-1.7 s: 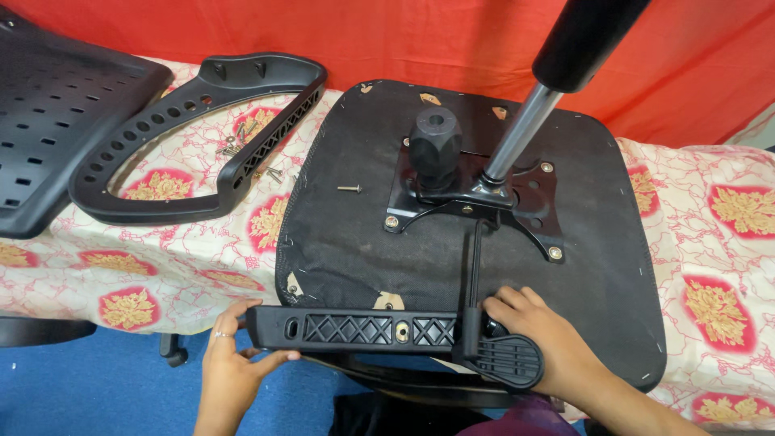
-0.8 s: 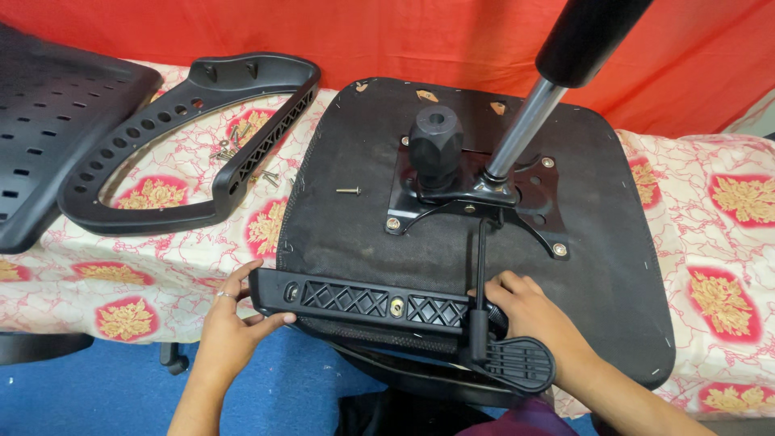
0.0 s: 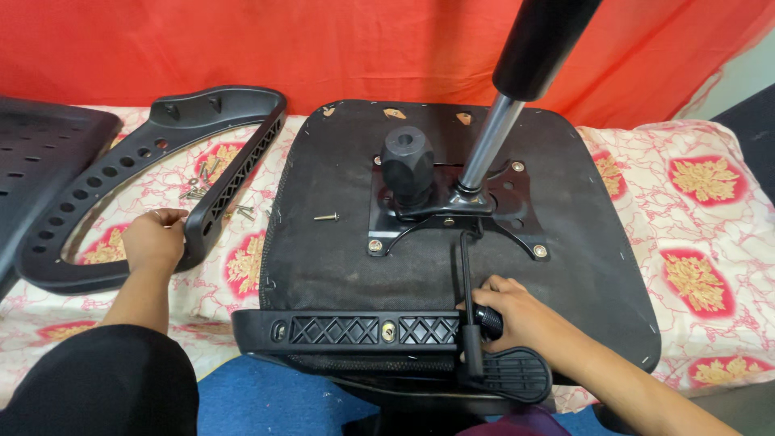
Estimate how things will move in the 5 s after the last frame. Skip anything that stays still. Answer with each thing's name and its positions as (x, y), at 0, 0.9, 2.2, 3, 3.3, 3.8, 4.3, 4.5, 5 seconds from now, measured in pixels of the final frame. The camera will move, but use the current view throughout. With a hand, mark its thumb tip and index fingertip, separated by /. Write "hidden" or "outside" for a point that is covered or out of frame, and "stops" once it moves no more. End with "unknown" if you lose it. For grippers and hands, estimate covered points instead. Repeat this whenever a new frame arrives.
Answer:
black-handled screwdriver: (487, 321) (485, 319) (484, 314) (485, 313) (491, 312) (584, 276) (426, 231) (349, 245) (276, 273)
left hand: (182, 221)/(182, 216) (257, 217)/(256, 221) (262, 316)/(265, 303) (273, 333)/(271, 315) (277, 333)/(274, 315) (283, 329)/(276, 311) (279, 329)/(276, 311) (278, 329)/(276, 315) (276, 335)/(271, 320)
right hand: (479, 350)/(457, 305) (469, 355)/(457, 306) (479, 344)/(454, 302) (478, 341)/(453, 299) (476, 337)/(467, 295) (521, 235)/(521, 214) (407, 183)/(401, 132) (328, 210)/(329, 170) (264, 255)/(277, 210)

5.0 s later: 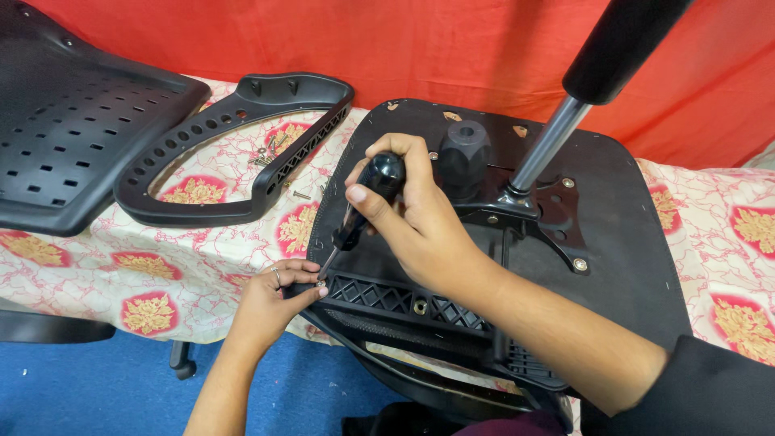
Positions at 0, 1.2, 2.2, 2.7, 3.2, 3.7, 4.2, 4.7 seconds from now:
black-handled screwdriver: (360, 212) (313, 223) (288, 221) (284, 217) (290, 208) (294, 211) stops
right hand: (356, 193)/(370, 159) (314, 233)/(294, 158) (269, 222)/(255, 157) (265, 215)/(250, 161) (281, 212)/(253, 145) (271, 219)/(259, 168) (278, 217)/(275, 170) (280, 224)/(271, 169)

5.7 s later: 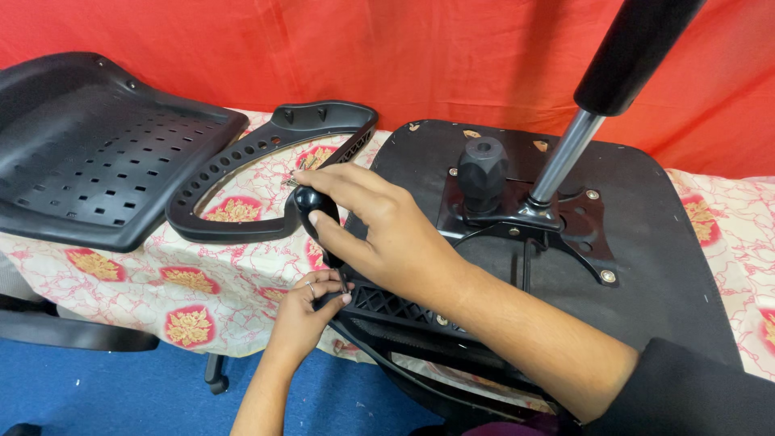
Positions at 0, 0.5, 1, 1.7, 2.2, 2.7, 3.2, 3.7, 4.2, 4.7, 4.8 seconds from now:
right hand: (312, 222)/(297, 176) (317, 226)/(291, 183) (315, 226)/(299, 189) (313, 226)/(292, 176) (320, 230)/(298, 187) (331, 232)/(300, 187) (321, 240)/(300, 191) (325, 236)/(311, 195) (320, 236)/(311, 196) (304, 249)/(302, 207) (320, 246)/(301, 201)

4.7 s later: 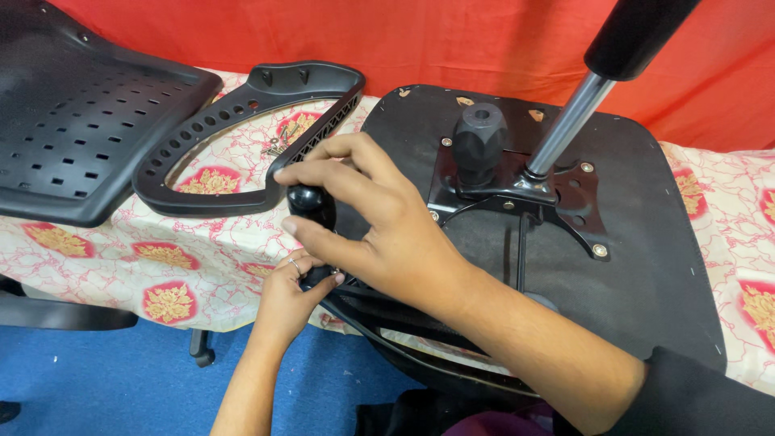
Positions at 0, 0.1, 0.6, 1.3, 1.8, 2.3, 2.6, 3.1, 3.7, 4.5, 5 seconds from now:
black-handled screwdriver: (314, 212) (307, 213) (310, 206) (308, 205) (315, 197) (313, 196) (313, 198) (308, 194) (310, 206) (312, 202) (312, 200)
left hand: (340, 280)/(334, 264) (340, 279)/(333, 266) (342, 284)/(333, 264) (348, 295)/(332, 265) (348, 293)/(336, 264) (339, 282)/(336, 270) stops
right hand: (289, 233)/(285, 184) (307, 229)/(284, 177) (307, 220)/(280, 160) (300, 221)/(285, 155) (308, 201)/(290, 142) (308, 198)/(286, 139) (295, 207)/(285, 150) (295, 202)/(279, 146) (288, 219)/(283, 164) (306, 216)/(288, 158) (305, 222)/(298, 157)

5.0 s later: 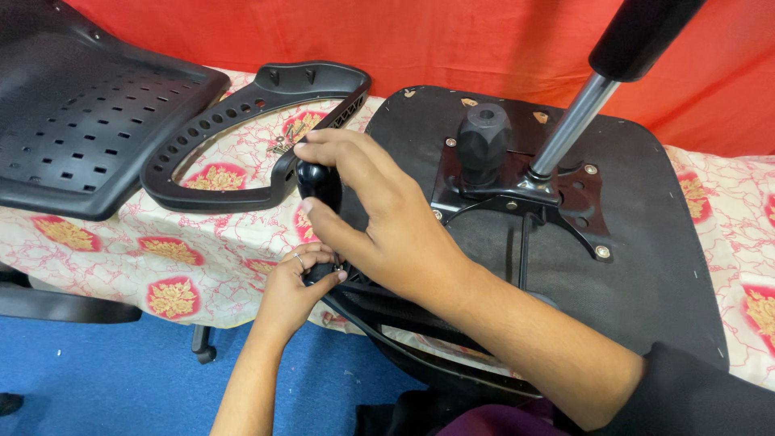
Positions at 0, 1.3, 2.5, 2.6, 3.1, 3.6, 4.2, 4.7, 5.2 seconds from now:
right hand: (312, 216)/(306, 152) (295, 215)/(295, 154) (299, 218)/(283, 161) (313, 219)/(288, 160) (307, 213)/(279, 160) (308, 217)/(294, 158) (311, 214)/(294, 156) (300, 221)/(286, 162) (296, 215)/(288, 160)

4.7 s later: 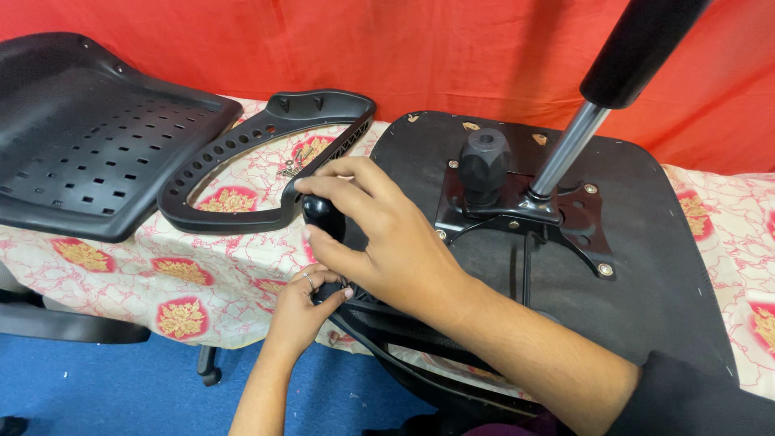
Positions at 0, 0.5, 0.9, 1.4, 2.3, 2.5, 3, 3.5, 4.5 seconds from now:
right hand: (312, 239)/(301, 186) (308, 234)/(302, 184) (311, 229)/(307, 191) (314, 227)/(308, 174) (320, 224)/(296, 176) (312, 231)/(296, 189) (316, 225)/(302, 176) (308, 226)/(297, 177) (323, 217)/(308, 170)

